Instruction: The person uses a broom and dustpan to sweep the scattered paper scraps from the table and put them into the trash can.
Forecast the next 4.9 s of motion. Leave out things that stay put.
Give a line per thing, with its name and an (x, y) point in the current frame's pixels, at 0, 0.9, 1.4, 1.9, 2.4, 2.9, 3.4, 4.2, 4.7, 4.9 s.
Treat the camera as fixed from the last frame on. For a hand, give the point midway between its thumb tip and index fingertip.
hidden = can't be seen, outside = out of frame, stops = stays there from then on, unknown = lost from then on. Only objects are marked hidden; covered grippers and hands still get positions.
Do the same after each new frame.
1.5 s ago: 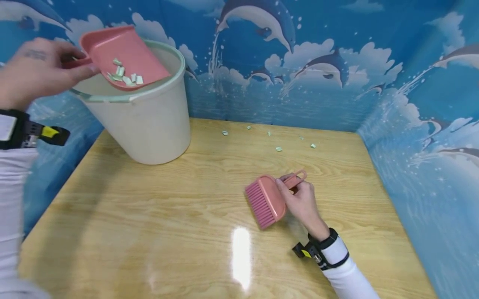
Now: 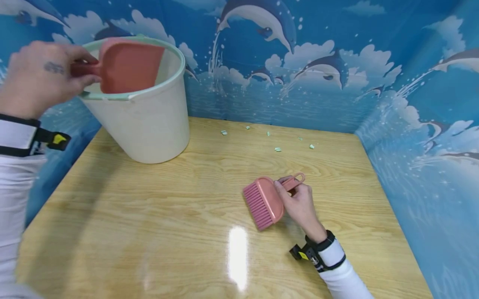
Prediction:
pink dustpan: (129, 66) (128, 48) (148, 37) (187, 71) (204, 105) (214, 138) (223, 166) (224, 181) stops
pink hand broom: (266, 201) (266, 202) (268, 201) (269, 202) (275, 199) (281, 191) (295, 170) (311, 139) (311, 134) (308, 140)
left hand: (93, 68) (90, 47) (113, 45) (157, 87) (179, 116) (191, 144) (202, 167) (204, 180) stops
right hand: (274, 183) (274, 184) (276, 184) (279, 185) (284, 183) (293, 177) (307, 156) (317, 131) (312, 134) (310, 138)

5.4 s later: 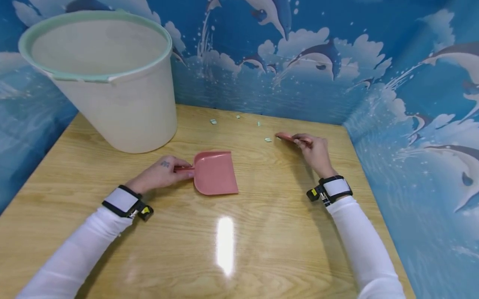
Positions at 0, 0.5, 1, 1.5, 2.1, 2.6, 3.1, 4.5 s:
pink hand broom: (290, 139) (281, 139) (271, 120) (265, 128) (265, 132) (248, 113) (246, 123) (211, 116)
pale green paper scraps: (260, 130) (262, 138) (262, 139) (262, 141) (261, 143) (261, 143) (261, 143) hidden
right hand: (292, 138) (283, 136) (273, 120) (269, 128) (271, 133) (248, 113) (250, 123) (216, 117)

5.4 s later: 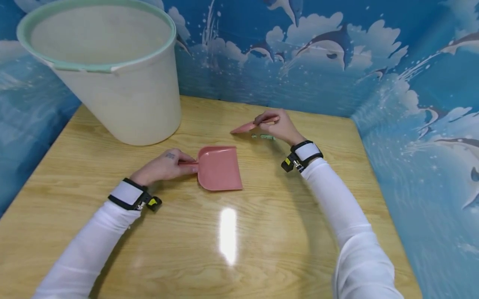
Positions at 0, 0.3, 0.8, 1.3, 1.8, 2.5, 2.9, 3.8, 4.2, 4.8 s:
pink hand broom: (247, 127) (258, 132) (270, 130) (310, 130) (300, 146) (296, 151) (283, 151) (275, 156) (283, 150) (269, 162)
pale green paper scraps: (263, 136) (269, 137) (271, 138) (271, 139) (271, 139) (271, 139) (269, 140) (269, 138) (268, 145) (266, 145)
right hand: (256, 123) (267, 128) (284, 124) (312, 132) (301, 146) (293, 144) (280, 149) (278, 151) (283, 151) (267, 157)

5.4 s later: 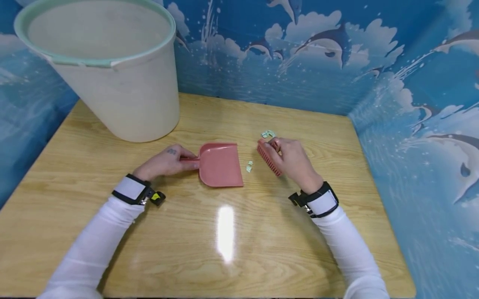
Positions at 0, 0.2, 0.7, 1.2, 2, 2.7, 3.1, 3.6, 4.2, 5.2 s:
pink hand broom: (269, 156) (263, 160) (247, 160) (229, 159) (282, 124) (281, 146) (286, 152) (275, 164) (270, 148) (272, 159)
pale green paper scraps: (263, 142) (263, 142) (237, 167) (216, 168) (269, 135) (266, 143) (264, 146) (260, 148) (261, 151) (254, 161)
right hand: (268, 149) (263, 150) (251, 147) (232, 145) (280, 124) (282, 145) (283, 147) (275, 152) (269, 148) (270, 148)

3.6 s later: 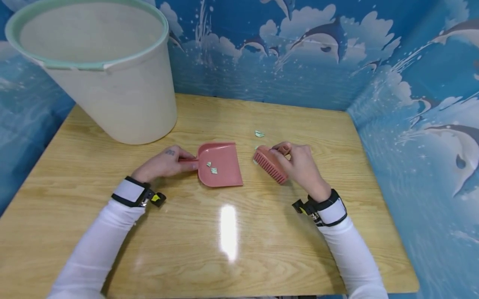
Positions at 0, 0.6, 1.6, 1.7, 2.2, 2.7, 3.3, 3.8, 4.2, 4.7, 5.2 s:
pink hand broom: (272, 163) (267, 146) (269, 158) (265, 157) (244, 157) (242, 151) (273, 127) (268, 141) (270, 137) (258, 137) (260, 153)
pale green paper scraps: (257, 147) (258, 150) (251, 160) (251, 160) (223, 166) (212, 170) stops
right hand: (272, 150) (266, 146) (267, 147) (264, 147) (245, 144) (248, 137) (271, 125) (268, 137) (270, 130) (259, 140) (264, 152)

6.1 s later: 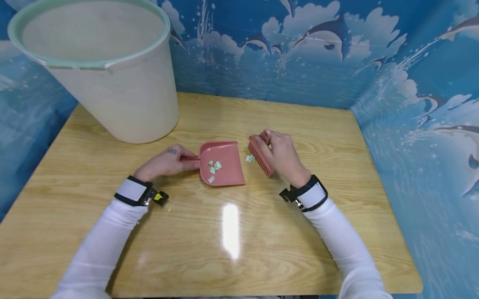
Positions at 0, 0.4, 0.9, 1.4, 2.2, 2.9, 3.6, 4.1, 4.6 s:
pink dustpan: (220, 164) (219, 164) (220, 165) (219, 165) (216, 169) (218, 163) (206, 147) (195, 122) (186, 94)
pink hand broom: (261, 154) (245, 155) (244, 150) (236, 156) (227, 157) (268, 161) (278, 168) stops
pale green paper scraps: (214, 169) (219, 167) (214, 170) (214, 170) (210, 172) (209, 171) (196, 157) (184, 134) (175, 110)
left hand: (200, 163) (200, 163) (200, 163) (200, 163) (200, 164) (198, 165) (184, 151) (169, 128) (154, 100)
right hand: (258, 143) (247, 143) (244, 137) (230, 147) (223, 145) (278, 145) (290, 153) stops

